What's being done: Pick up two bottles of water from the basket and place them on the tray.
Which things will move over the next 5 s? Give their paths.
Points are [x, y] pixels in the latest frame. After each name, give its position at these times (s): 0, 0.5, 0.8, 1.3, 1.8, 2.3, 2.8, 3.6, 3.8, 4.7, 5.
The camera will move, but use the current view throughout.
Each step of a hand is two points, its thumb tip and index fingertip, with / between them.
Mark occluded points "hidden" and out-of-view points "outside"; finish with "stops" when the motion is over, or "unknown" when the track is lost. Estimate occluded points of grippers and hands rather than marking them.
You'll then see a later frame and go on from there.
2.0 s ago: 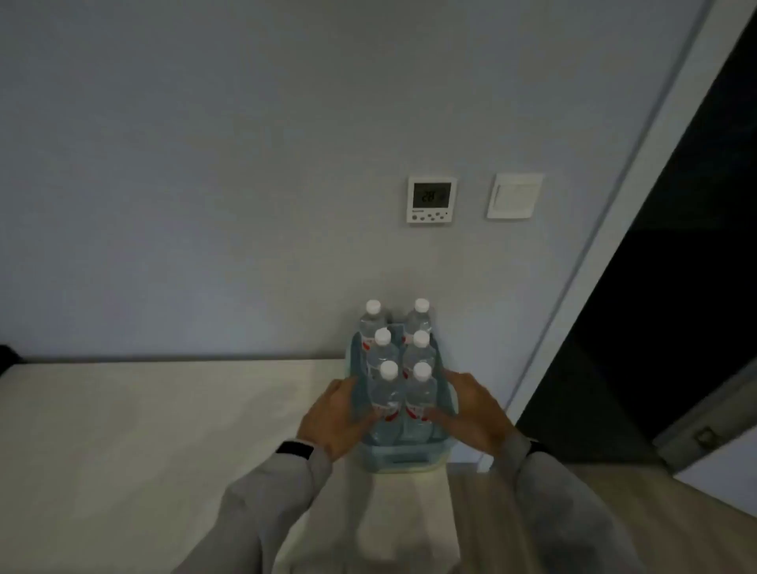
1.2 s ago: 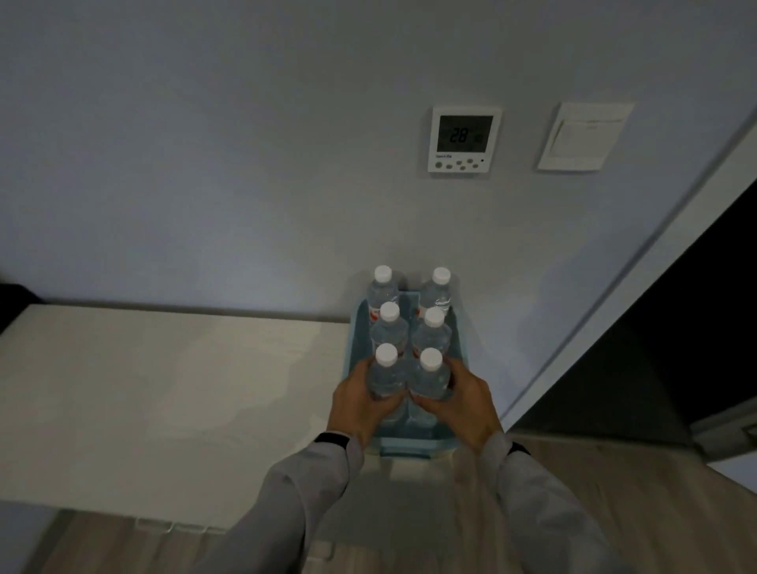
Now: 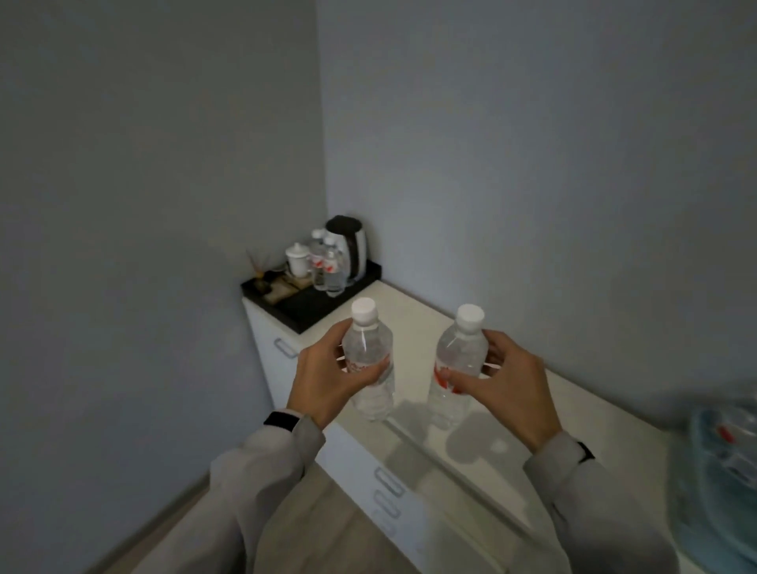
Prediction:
clear water bottle with red label: [369, 359] [249, 275] [233, 249] [247, 237] [278, 241] [295, 249] [297, 248] [300, 258] stops
clear water bottle with red label: [458, 363] [319, 277] [290, 256] [282, 248] [305, 256] [312, 264] stops
left hand: [387, 363]/[366, 320] [265, 277]/[252, 252] [246, 251]/[240, 232] [255, 242]/[258, 224] [287, 247]/[290, 232] [302, 255]/[304, 244] [308, 257]/[306, 243] [305, 258]/[313, 250] stops
right hand: [443, 378]/[465, 337] [306, 285]/[325, 256] [277, 260]/[298, 240] [269, 248]/[297, 239] [294, 254]/[316, 250] [303, 263]/[321, 259] [306, 261]/[327, 259] [311, 266]/[329, 259] stops

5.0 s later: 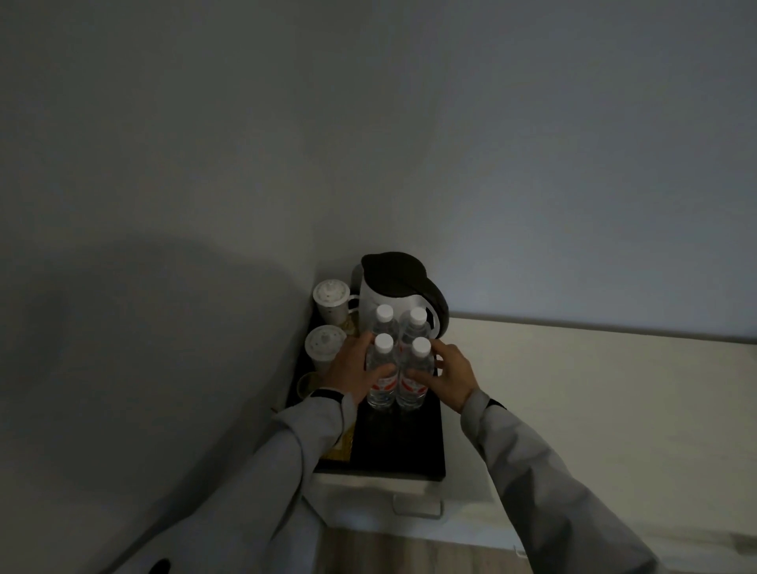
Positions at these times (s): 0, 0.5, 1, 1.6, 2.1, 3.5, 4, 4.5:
left hand: [394, 366]/[382, 343] [393, 367]/[382, 342] [390, 365]/[380, 340] [386, 361]/[379, 338] [386, 360]/[380, 339] [386, 369]/[379, 340] [382, 368]/[382, 340] [392, 336]/[384, 313]
right hand: [410, 373]/[418, 343] [409, 375]/[418, 344] [407, 371]/[415, 343] [410, 371]/[416, 345] [410, 369]/[418, 345] [413, 376]/[421, 347] [410, 372]/[419, 346] [429, 351]/[439, 324]

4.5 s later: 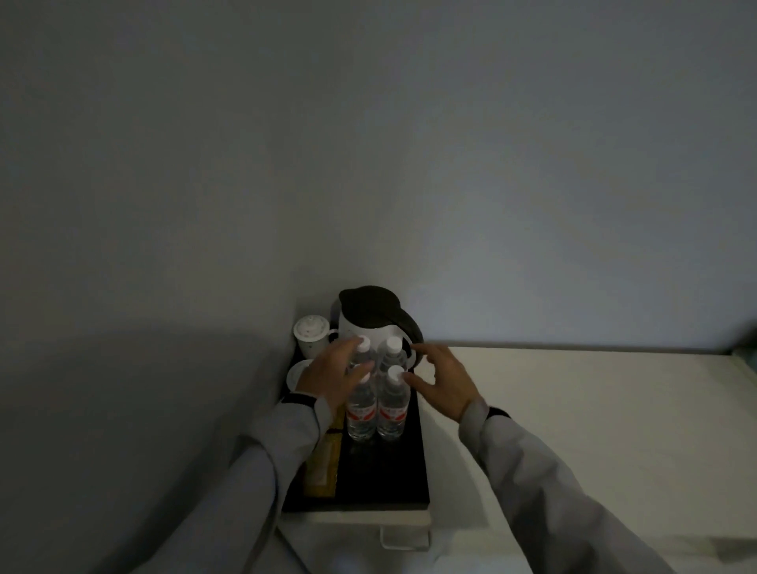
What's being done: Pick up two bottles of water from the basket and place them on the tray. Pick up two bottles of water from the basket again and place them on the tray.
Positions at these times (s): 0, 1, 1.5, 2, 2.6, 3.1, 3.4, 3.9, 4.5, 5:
clear water bottle with red label: hidden hidden outside outside outside outside outside outside outside [694, 552]
clear water bottle with red label: hidden outside outside outside outside outside outside outside outside [735, 445]
left hand: [369, 364]/[361, 343] outside outside outside outside outside outside outside outside [750, 546]/[651, 507]
right hand: [404, 376]/[413, 350] outside outside outside outside outside outside outside outside [751, 469]/[705, 393]

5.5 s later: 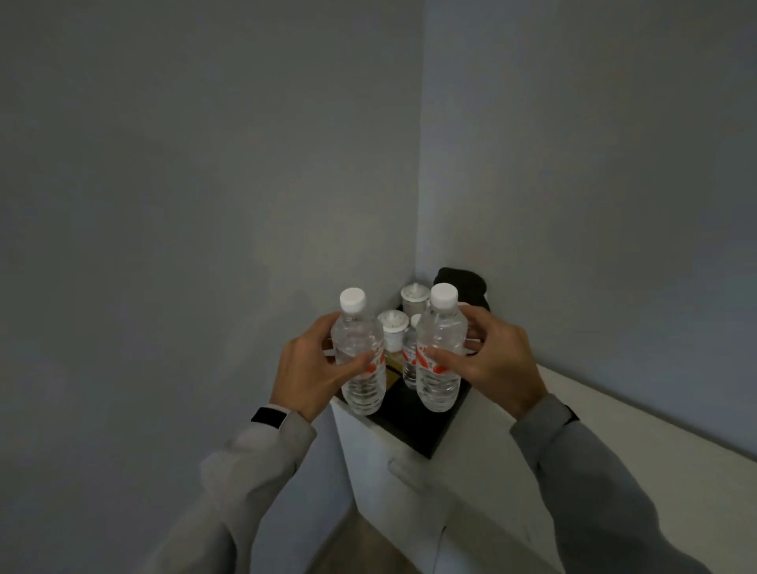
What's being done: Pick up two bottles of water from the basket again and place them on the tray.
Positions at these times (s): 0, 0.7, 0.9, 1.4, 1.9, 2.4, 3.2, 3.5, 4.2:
clear water bottle with red label: [360, 352] [372, 340] [381, 350] [390, 361] [394, 360] stops
clear water bottle with red label: [440, 348] [423, 356] [421, 364] [417, 374] stops
left hand: [373, 353]/[354, 316] [381, 345]/[377, 316] [390, 353]/[389, 324] [397, 371]/[397, 345] [405, 369]/[401, 346] [400, 370]/[397, 347] [398, 367]/[407, 343] stops
right hand: [429, 353]/[445, 309] [407, 356]/[434, 336] [405, 362]/[431, 344] [402, 368]/[428, 360] [406, 367]/[438, 364] [413, 379]/[439, 369] [415, 369]/[441, 373] [418, 375]/[438, 367] [416, 368]/[435, 357]

